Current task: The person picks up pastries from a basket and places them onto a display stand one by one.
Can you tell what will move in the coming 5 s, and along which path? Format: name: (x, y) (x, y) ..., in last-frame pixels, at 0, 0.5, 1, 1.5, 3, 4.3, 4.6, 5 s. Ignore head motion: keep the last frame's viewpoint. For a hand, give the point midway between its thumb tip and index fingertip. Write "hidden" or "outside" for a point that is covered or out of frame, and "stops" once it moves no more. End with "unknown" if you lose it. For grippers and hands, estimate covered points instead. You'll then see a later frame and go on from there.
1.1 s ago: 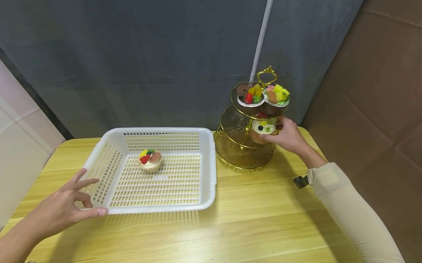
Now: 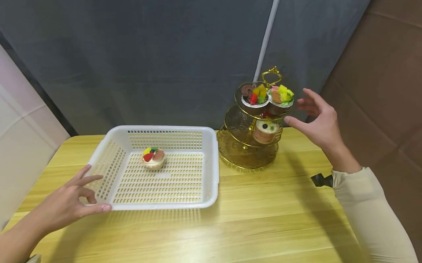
right hand: (283, 105) (269, 98) (228, 106) (186, 117) (138, 141) (142, 155) stops

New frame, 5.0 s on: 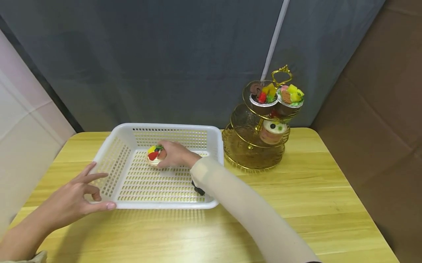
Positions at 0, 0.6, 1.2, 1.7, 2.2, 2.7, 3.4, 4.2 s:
cream pastry with strawberry and yellow fruit: (156, 156) (155, 158) (153, 154) (158, 143) (178, 135) (209, 132) (238, 127) hidden
right hand: (150, 154) (149, 157) (148, 152) (151, 142) (171, 134) (202, 129) (230, 125) unknown

